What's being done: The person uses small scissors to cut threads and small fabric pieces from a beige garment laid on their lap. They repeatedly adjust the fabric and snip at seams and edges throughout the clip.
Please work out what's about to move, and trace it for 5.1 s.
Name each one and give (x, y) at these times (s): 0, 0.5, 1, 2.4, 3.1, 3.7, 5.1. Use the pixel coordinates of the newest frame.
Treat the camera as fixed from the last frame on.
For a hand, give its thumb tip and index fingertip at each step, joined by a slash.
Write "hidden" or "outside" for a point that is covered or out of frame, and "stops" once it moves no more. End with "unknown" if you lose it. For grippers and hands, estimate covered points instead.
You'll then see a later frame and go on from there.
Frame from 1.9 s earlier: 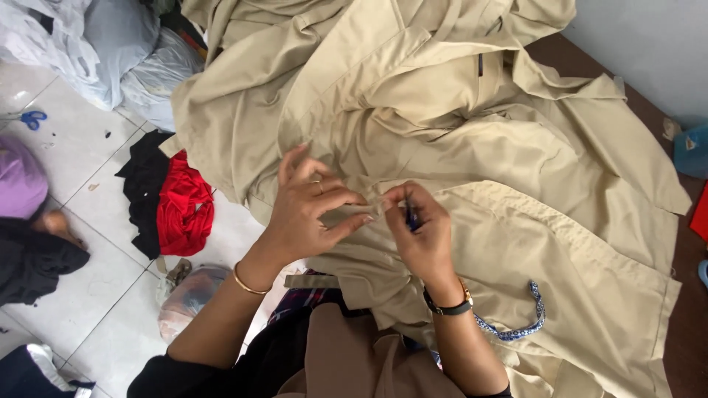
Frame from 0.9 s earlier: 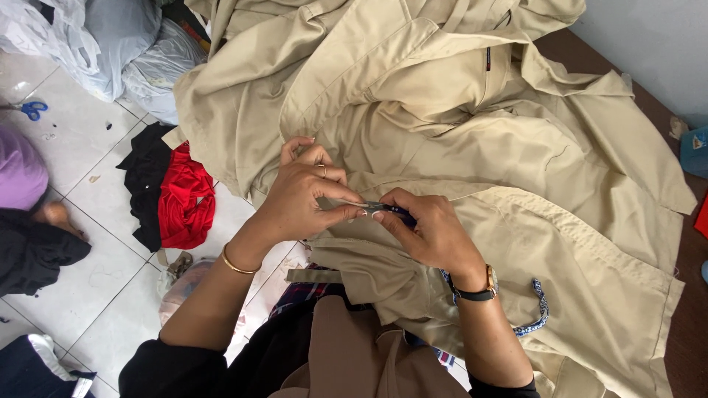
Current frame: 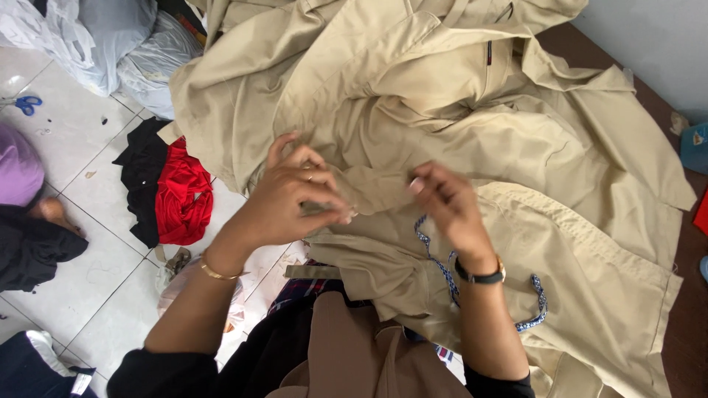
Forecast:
small thread snips with blue patterned lanyard: (427, 188) (398, 197) (354, 241) (516, 229) (536, 226) (531, 221) (544, 211)
beige collared shirt: (478, 199) (463, 194) (475, 207) (483, 187) (491, 194) (486, 190) (489, 188)
left hand: (348, 219)/(344, 213) (340, 241)/(324, 222) (322, 258)/(333, 207) (498, 211)/(505, 198) (488, 186)/(482, 186) (503, 197)/(502, 192) (502, 204)/(497, 191)
right hand: (414, 181)/(405, 185) (372, 198)/(370, 180) (357, 247)/(345, 236) (502, 223)/(513, 220) (526, 221)/(525, 217) (524, 216)/(522, 219) (537, 212)/(528, 214)

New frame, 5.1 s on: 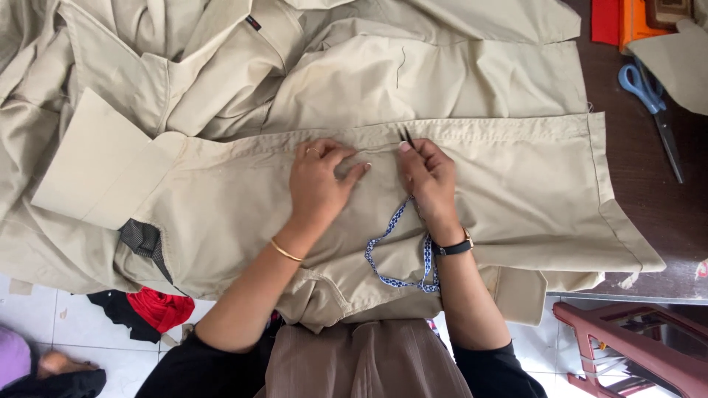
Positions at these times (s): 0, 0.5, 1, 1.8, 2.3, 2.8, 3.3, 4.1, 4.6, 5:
small thread snips with blue patterned lanyard: (410, 143) (402, 155) (382, 168) (383, 165) (379, 168) (384, 170) (378, 171) (381, 168) (404, 157) (401, 153)
left hand: (365, 162)/(352, 151) (351, 153)/(345, 157) (350, 151)/(343, 158) (352, 155)/(350, 158) (351, 157)/(348, 165) (350, 158)/(346, 165) (350, 158)/(345, 166) (338, 153)/(337, 161) (358, 154)/(355, 152) (306, 169)/(307, 168)
right hand: (404, 148)/(398, 154) (395, 151)/(393, 158) (371, 170)/(384, 160) (372, 168)/(385, 155) (368, 171)/(381, 162) (372, 172)/(384, 165) (368, 172)/(379, 166) (372, 169)/(382, 163) (397, 156)/(404, 150) (394, 156)/(401, 149)

